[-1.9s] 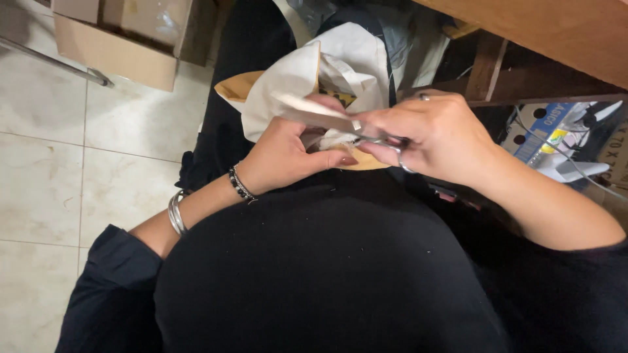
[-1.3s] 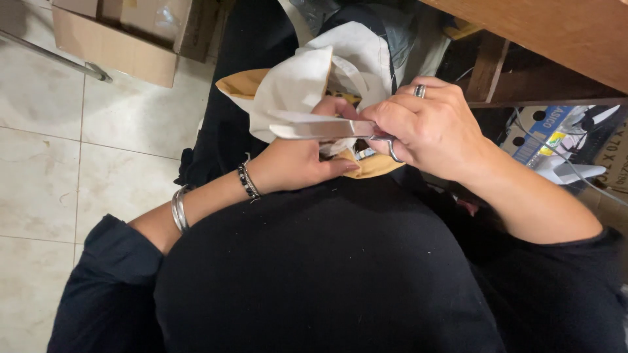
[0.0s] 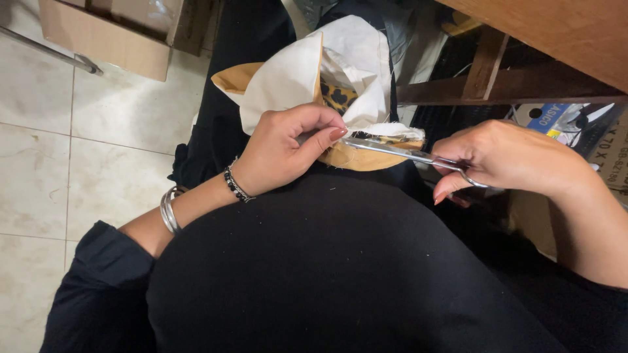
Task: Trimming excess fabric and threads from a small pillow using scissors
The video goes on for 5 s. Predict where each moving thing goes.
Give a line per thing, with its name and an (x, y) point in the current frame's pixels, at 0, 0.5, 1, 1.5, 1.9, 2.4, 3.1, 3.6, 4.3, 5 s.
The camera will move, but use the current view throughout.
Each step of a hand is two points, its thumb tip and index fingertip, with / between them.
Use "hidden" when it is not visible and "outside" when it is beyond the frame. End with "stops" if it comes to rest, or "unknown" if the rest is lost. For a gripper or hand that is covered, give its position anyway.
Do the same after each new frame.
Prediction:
metal scissors: (417, 157) (414, 156) (364, 119) (336, 127) (377, 133) (432, 131) (415, 114) (411, 129) (418, 99) (412, 89)
cream, mustard and leopard-print pillow cover: (322, 93) (320, 94) (317, 93) (308, 98) (317, 93) (339, 96) (366, 89) (357, 91) stops
left hand: (341, 133)/(343, 132) (341, 133)/(342, 134) (352, 156)/(346, 117) (354, 161)/(340, 107) (353, 159)/(348, 120) (381, 152)/(387, 136) (388, 151)/(400, 140) (386, 145)/(392, 135) (398, 146)/(373, 135) (380, 143)/(377, 141)
right hand: (437, 204)/(460, 181) (436, 199)/(466, 176) (380, 157)/(372, 119) (359, 138)/(359, 120) (384, 147)/(388, 127) (418, 136)/(428, 124) (417, 140)/(431, 137) (413, 147)/(421, 145) (403, 135)/(415, 137) (410, 133)/(426, 120)

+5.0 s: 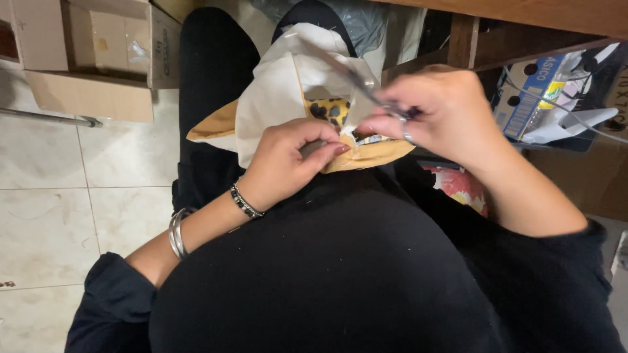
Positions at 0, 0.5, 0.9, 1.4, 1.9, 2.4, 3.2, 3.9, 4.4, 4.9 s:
metal scissors: (363, 88) (433, 173) (423, 170) (423, 169) (418, 167) (425, 167) (354, 122) (374, 136) (383, 136) (390, 109)
left hand: (344, 149)/(340, 148) (348, 151)/(346, 145) (345, 149)/(344, 145) (344, 148)/(343, 144) (343, 147)/(340, 146) (343, 146)/(340, 145) (341, 154)/(335, 152) (346, 163)/(349, 131) (346, 154)/(336, 146) (337, 143)/(339, 147)
right hand: (370, 134)/(386, 116) (445, 224)/(464, 202) (431, 216)/(455, 197) (437, 218)/(459, 199) (433, 212)/(454, 194) (433, 209)/(440, 190) (351, 132)/(372, 129) (377, 151)/(373, 132) (375, 141)/(391, 138) (377, 161)/(375, 131)

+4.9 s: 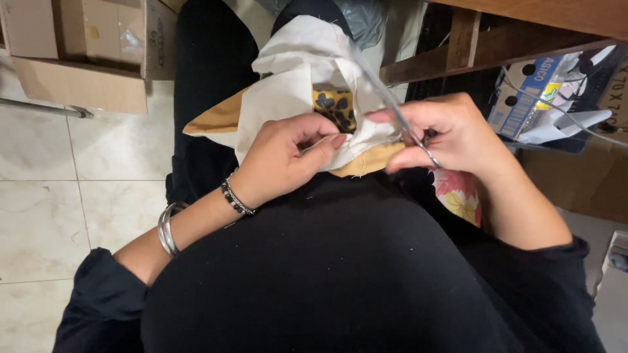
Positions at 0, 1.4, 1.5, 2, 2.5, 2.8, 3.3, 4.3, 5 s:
metal scissors: (392, 106) (363, 126) (367, 122) (387, 116) (414, 109) (428, 106) (436, 180) (425, 182) (425, 177)
cream, mustard and leopard-print pillow cover: (309, 100) (309, 100) (310, 99) (325, 92) (331, 85) (329, 88) (331, 86) (332, 93) (331, 91)
left hand: (337, 140)/(339, 144) (357, 155)/(357, 141) (359, 155)/(360, 141) (387, 140)/(388, 130) (399, 135)/(397, 128) (393, 140)/(391, 131) (398, 130)/(397, 125) stops
right hand: (377, 158)/(376, 128) (370, 150)/(381, 147) (372, 146)/(384, 147) (395, 137)/(410, 141) (410, 125)/(419, 135) (420, 122)/(428, 134) (437, 202)/(454, 206) (427, 201)/(439, 210) (425, 202)/(439, 209)

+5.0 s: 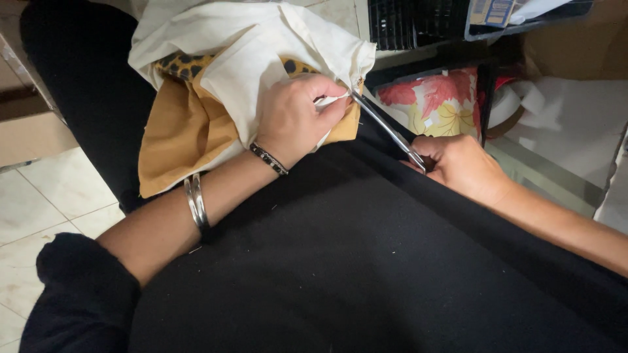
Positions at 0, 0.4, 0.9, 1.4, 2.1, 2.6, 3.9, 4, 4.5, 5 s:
metal scissors: (396, 137) (396, 139) (396, 139) (396, 141) (406, 150) (416, 87) (349, 84) (352, 80) (373, 70) (427, 116)
left hand: (349, 97)/(344, 91) (348, 97)/(343, 92) (349, 98)/(344, 93) (344, 106)/(345, 105) (350, 107)/(341, 101) (342, 108)/(344, 103) (342, 114)/(338, 112) (342, 114)/(339, 113) (344, 112)/(341, 109) (346, 108)/(342, 107)
right hand: (402, 167)/(420, 170) (401, 171)/(419, 170) (399, 169)/(422, 172) (398, 172)/(427, 177) (412, 176)/(418, 186) (394, 123)/(413, 130) (347, 108)/(364, 114) (348, 106)/(363, 111) (356, 104)/(361, 107) (414, 148)/(429, 145)

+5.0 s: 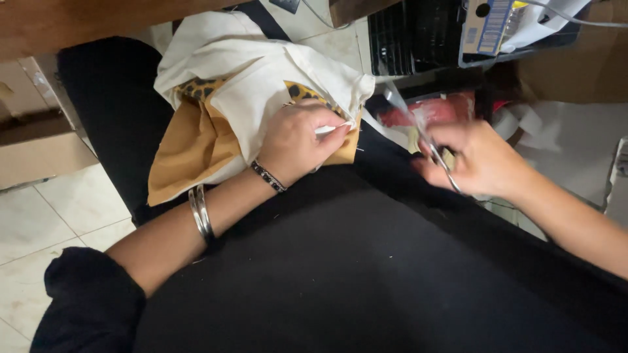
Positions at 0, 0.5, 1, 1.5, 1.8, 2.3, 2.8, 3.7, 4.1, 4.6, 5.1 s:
metal scissors: (424, 135) (404, 168) (402, 167) (408, 169) (430, 149) (370, 97) (375, 91) (387, 87) (373, 88) (384, 87) (373, 84)
right hand: (413, 165)/(426, 162) (411, 192)/(433, 197) (406, 200)/(439, 201) (416, 197)/(447, 202) (412, 184)/(422, 186) (358, 132)/(365, 127) (360, 117)/(367, 118) (368, 119)/(371, 121) (358, 126)/(362, 121) (362, 122)/(364, 118) (360, 121)/(370, 123)

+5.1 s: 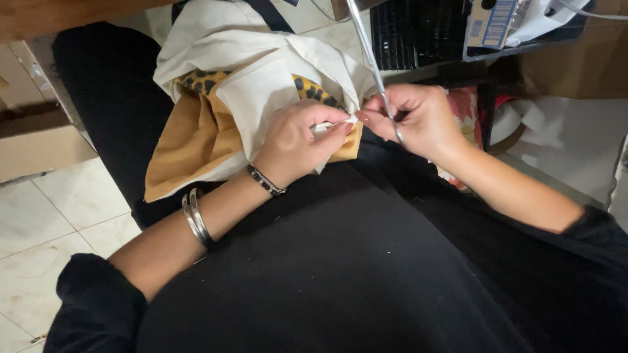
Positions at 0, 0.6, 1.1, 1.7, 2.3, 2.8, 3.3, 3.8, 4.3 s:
metal scissors: (378, 78) (407, 167) (408, 166) (405, 167) (408, 168) (405, 167) (406, 167) (401, 167) (403, 161)
right hand: (364, 117)/(373, 118) (430, 219)/(430, 202) (428, 217)/(431, 201) (414, 212)/(429, 205) (417, 217)/(431, 203) (414, 213)/(431, 204) (411, 205)/(435, 198) (408, 208)/(429, 198) (409, 205)/(421, 190)

